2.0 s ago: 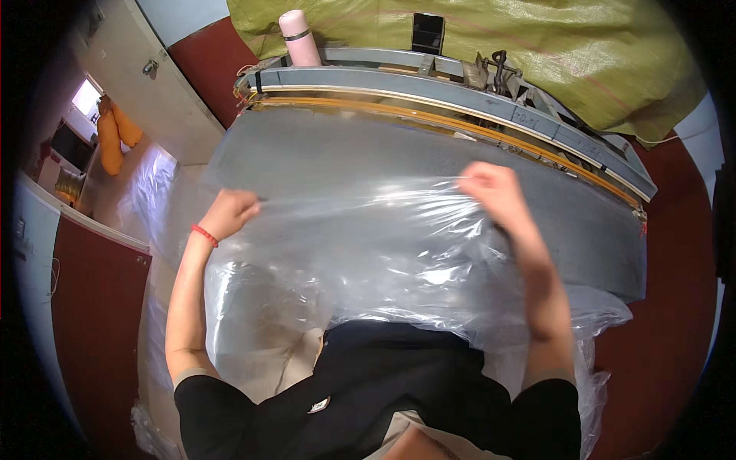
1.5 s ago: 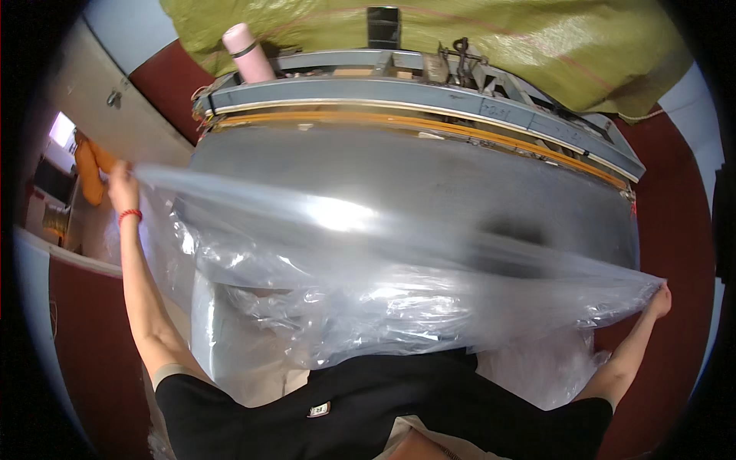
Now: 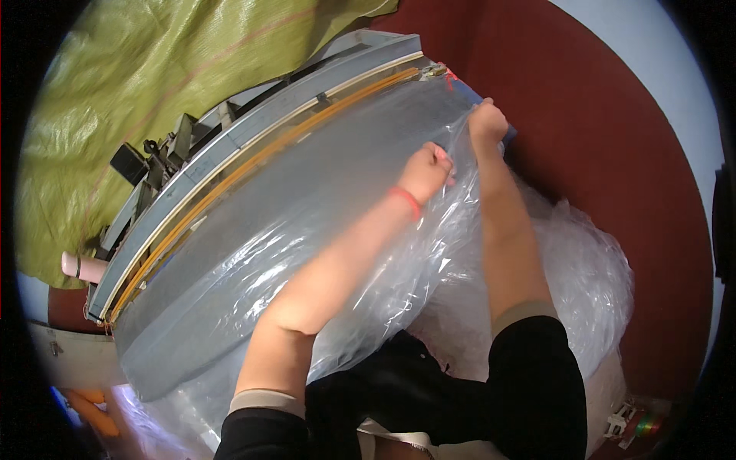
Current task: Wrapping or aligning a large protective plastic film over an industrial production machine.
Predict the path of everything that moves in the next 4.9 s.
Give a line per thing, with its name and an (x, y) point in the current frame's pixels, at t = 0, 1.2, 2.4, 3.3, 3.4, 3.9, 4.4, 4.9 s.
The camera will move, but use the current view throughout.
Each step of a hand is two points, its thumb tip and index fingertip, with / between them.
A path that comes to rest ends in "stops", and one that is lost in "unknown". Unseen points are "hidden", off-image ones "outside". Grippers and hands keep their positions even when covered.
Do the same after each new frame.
large clear plastic film: (333, 270) (273, 332) (273, 301) (272, 270) (270, 273) (283, 298) (236, 373) (235, 377)
left hand: (455, 160)/(451, 159) (180, 340)/(174, 331) (158, 275)/(158, 275) (119, 304)/(124, 300) (120, 304)/(126, 297) (156, 293)/(163, 296) (168, 321)/(175, 321) (180, 338)/(175, 339)
right hand: (483, 108)/(488, 109) (482, 102)/(490, 103) (508, 92)/(509, 95) (408, 78)/(412, 78) (407, 78)/(412, 78) (515, 97)/(526, 97) (181, 318)/(170, 302) (178, 292)/(174, 292)

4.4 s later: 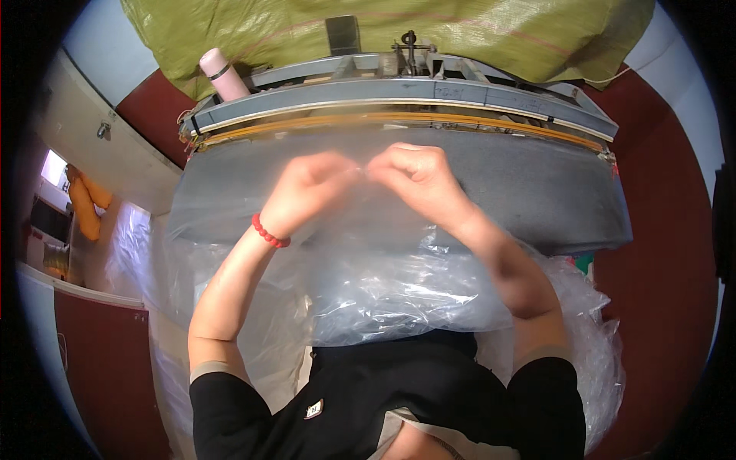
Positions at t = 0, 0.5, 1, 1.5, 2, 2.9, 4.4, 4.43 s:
large clear plastic film: (385, 264) (357, 270) (333, 246) (351, 234) (438, 234) (436, 244) (375, 240) (376, 240)
left hand: (354, 175)/(356, 180) (329, 200)/(323, 196) (121, 200)/(117, 190) (188, 220)/(178, 214) (226, 141)/(220, 146) (428, 321)/(446, 315) (275, 159)/(267, 150) (275, 158)/(267, 150)
right hand: (377, 182)/(375, 161) (372, 161)/(363, 158) (608, 185)/(607, 184) (620, 196)/(621, 204) (611, 187)/(612, 193) (617, 188)/(612, 190) (646, 211)/(641, 209) (648, 214)/(643, 211)

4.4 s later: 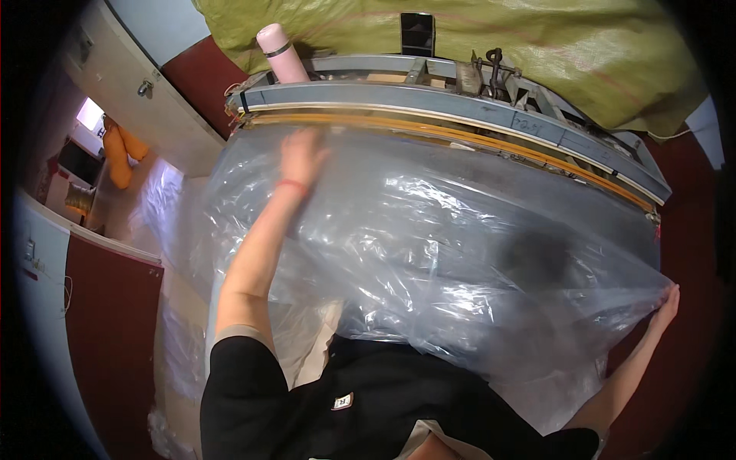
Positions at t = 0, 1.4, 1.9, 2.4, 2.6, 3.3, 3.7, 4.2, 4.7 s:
large clear plastic film: (420, 259) (475, 235) (417, 243) (453, 268) (444, 273) (433, 278) (444, 270) (440, 260) (460, 251)
left hand: (329, 151)/(322, 140) (284, 120)/(284, 121) (233, 160)/(229, 161) (349, 252)/(349, 218) (322, 193)/(313, 174) (315, 242)/(315, 239) (356, 182)/(352, 180) (338, 154)/(332, 154) (311, 123)/(314, 129)
right hand: (676, 286)/(673, 281) (650, 202)/(652, 203) (499, 170)/(501, 177) (640, 262)/(641, 268) (640, 260)/(642, 267) (643, 261)/(643, 268) (642, 261)/(642, 269) (643, 262)/(643, 270) (654, 234)/(651, 234)

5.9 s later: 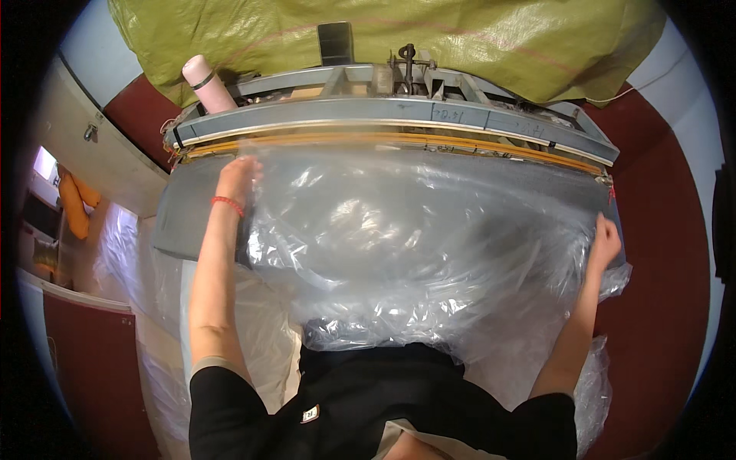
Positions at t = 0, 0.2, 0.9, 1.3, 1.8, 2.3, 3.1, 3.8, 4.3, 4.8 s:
large clear plastic film: (403, 247) (413, 270) (399, 293) (327, 265) (353, 248) (314, 259) (203, 327) (199, 340) (211, 330) (208, 337)
left hand: (252, 156)/(259, 160) (314, 169)/(313, 173) (311, 317)/(314, 311) (121, 214)/(116, 212) (195, 187)/(181, 184) (159, 252)/(161, 252) (129, 302)/(129, 300) (158, 306)/(152, 307) (151, 281)/(148, 281) (107, 259)/(102, 253)
right hand: (604, 218)/(602, 223) (615, 281)/(616, 282) (485, 143)/(475, 148) (599, 199)/(595, 198) (616, 222)/(619, 230) (641, 215)/(644, 222) (286, 212)/(272, 196) (209, 313)/(215, 315) (194, 313)/(191, 292) (253, 390)/(249, 379)

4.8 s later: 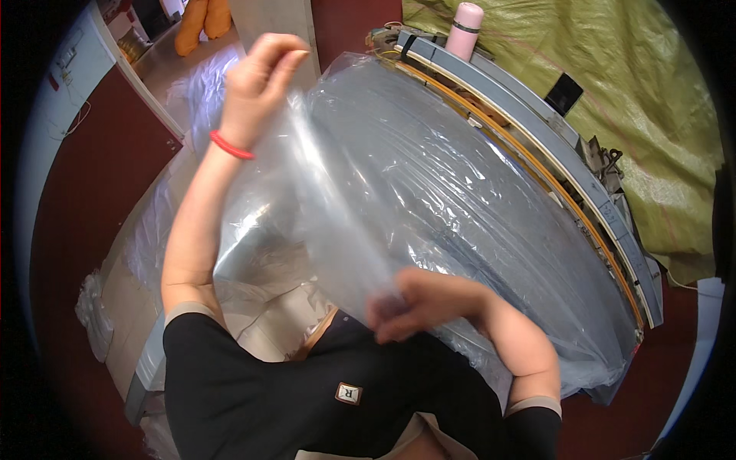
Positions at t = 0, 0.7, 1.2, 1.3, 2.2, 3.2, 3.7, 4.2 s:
large clear plastic film: (403, 236) (403, 188) (518, 274) (532, 283) (554, 322) (543, 334) (514, 263) (483, 252)
left hand: (308, 67)/(309, 56) (180, 269)/(179, 260) (464, 213)/(482, 183) (539, 242)/(570, 198) (592, 278)/(595, 273) (494, 219)/(495, 220) (381, 56)/(372, 46) (417, 117)/(418, 98)
right hand: (388, 314)/(385, 301) (529, 189)/(531, 182) (582, 270)/(586, 262) (587, 282)/(592, 276) (606, 294)/(601, 295) (617, 365)/(617, 368) (621, 374)/(622, 376) (623, 377)/(622, 382)

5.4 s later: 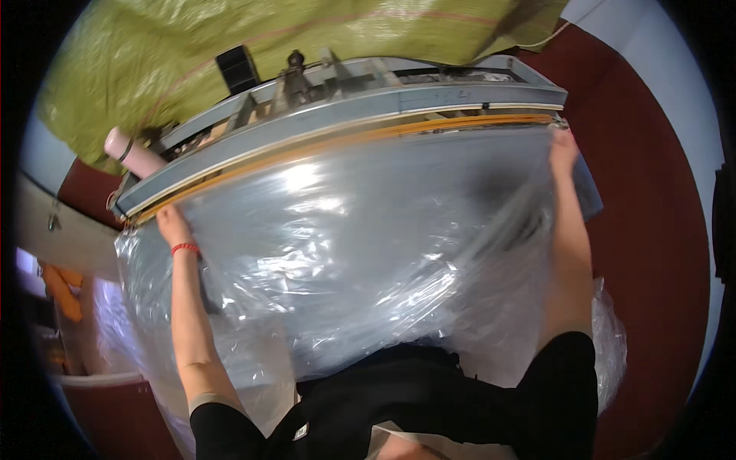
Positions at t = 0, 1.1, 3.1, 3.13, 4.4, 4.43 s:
large clear plastic film: (362, 253) (324, 269) (341, 277) (343, 275) (362, 257) (363, 258)
left hand: (167, 209)/(171, 215) (146, 243)/(142, 246) (195, 225)/(196, 227) (191, 221)/(195, 225) (153, 268)/(151, 265) (149, 282)/(148, 278)
right hand: (555, 130)/(555, 130) (421, 114)/(428, 95) (576, 162)/(573, 166) (577, 157)/(573, 160) (600, 179)/(615, 182) (605, 190)/(622, 196)

